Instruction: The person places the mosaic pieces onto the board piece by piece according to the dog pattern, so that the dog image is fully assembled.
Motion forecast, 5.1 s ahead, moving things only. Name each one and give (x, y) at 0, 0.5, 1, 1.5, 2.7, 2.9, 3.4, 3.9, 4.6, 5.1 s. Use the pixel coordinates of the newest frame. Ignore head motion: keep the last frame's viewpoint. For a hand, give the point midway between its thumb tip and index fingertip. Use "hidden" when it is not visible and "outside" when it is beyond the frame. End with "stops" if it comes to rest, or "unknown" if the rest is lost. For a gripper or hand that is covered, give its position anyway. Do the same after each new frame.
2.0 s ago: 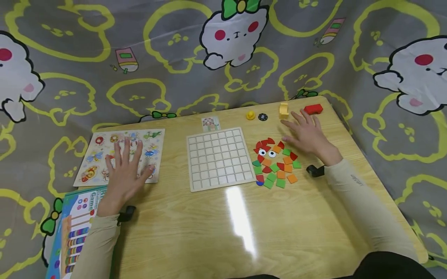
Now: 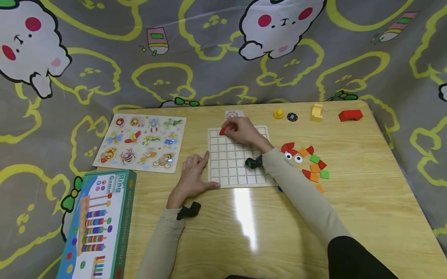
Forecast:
orange square tile: (304, 153) (304, 153) (304, 153) (305, 152) (231, 132) stops
red quarter-circle tile: (291, 146) (291, 146) (291, 146) (291, 146) (291, 146) (291, 146) (291, 146) (291, 144) (294, 136) (276, 125)
right hand: (231, 130) (229, 132) (295, 135) (312, 151) (238, 133) (238, 133) (249, 128) (299, 141) (299, 136) (281, 127)

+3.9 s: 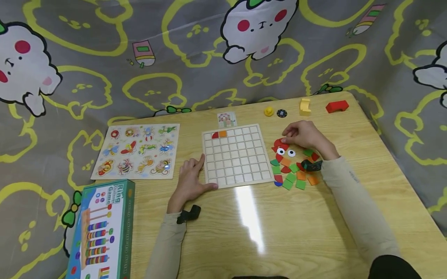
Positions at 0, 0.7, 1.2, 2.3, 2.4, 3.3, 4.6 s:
red quarter-circle tile: (283, 140) (284, 132) (266, 124) (232, 132) stops
right hand: (289, 137) (289, 132) (271, 124) (240, 131) (239, 131) (242, 129) (292, 142)

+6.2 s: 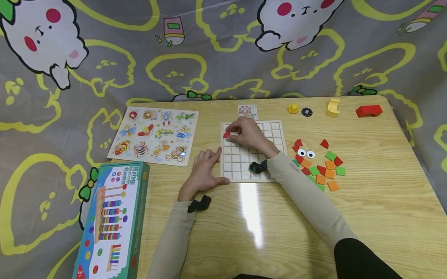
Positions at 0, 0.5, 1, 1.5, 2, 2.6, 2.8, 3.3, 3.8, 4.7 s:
green square tile: (296, 171) (296, 171) (296, 171) (296, 171) (296, 171) (296, 173) (296, 173) (272, 138) (228, 142) (227, 142)
right hand: (233, 135) (247, 131) (310, 146) (314, 163) (309, 164) (303, 173) (303, 174) (278, 137) (234, 142) (273, 134)

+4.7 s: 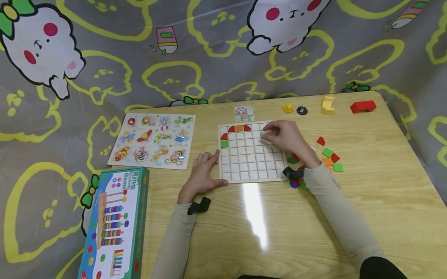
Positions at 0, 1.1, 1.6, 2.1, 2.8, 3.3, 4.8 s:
red quarter-circle tile: hidden (289, 139) (284, 134) (245, 137) (224, 150) stops
right hand: (268, 135) (297, 139) (291, 133) (253, 137) (232, 149) (233, 148) (308, 148)

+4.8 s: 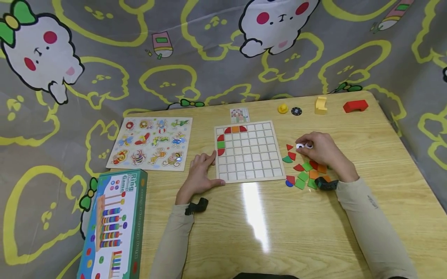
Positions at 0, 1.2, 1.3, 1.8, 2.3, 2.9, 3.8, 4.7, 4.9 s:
round white eye tile: (300, 146) (258, 130) (254, 131) (232, 134) (228, 136) stops
round white eye tile: (309, 145) (309, 145) (309, 145) (309, 145) (309, 145) (309, 145) (306, 145) (252, 130) (243, 134)
right hand: (303, 147) (264, 130) (259, 129) (238, 133) (235, 136) (240, 133) (312, 144) (260, 130) (252, 133)

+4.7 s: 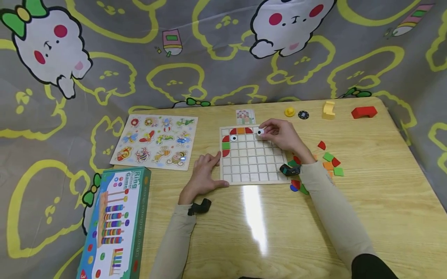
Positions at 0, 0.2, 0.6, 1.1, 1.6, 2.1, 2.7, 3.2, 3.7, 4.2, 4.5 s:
round white eye tile: (260, 132) (251, 135) (249, 137) (249, 136) (249, 136) (250, 137) (250, 137) (250, 137) (250, 137) (250, 137) hidden
small red triangle tile: (296, 151) (296, 151) (296, 151) (296, 151) (296, 151) (296, 151) (296, 151) (296, 151) (294, 150) (272, 135) (248, 136)
right hand: (267, 132) (259, 135) (256, 137) (257, 136) (258, 134) (315, 137) (333, 155) (322, 152) (299, 150) (277, 136) (254, 135)

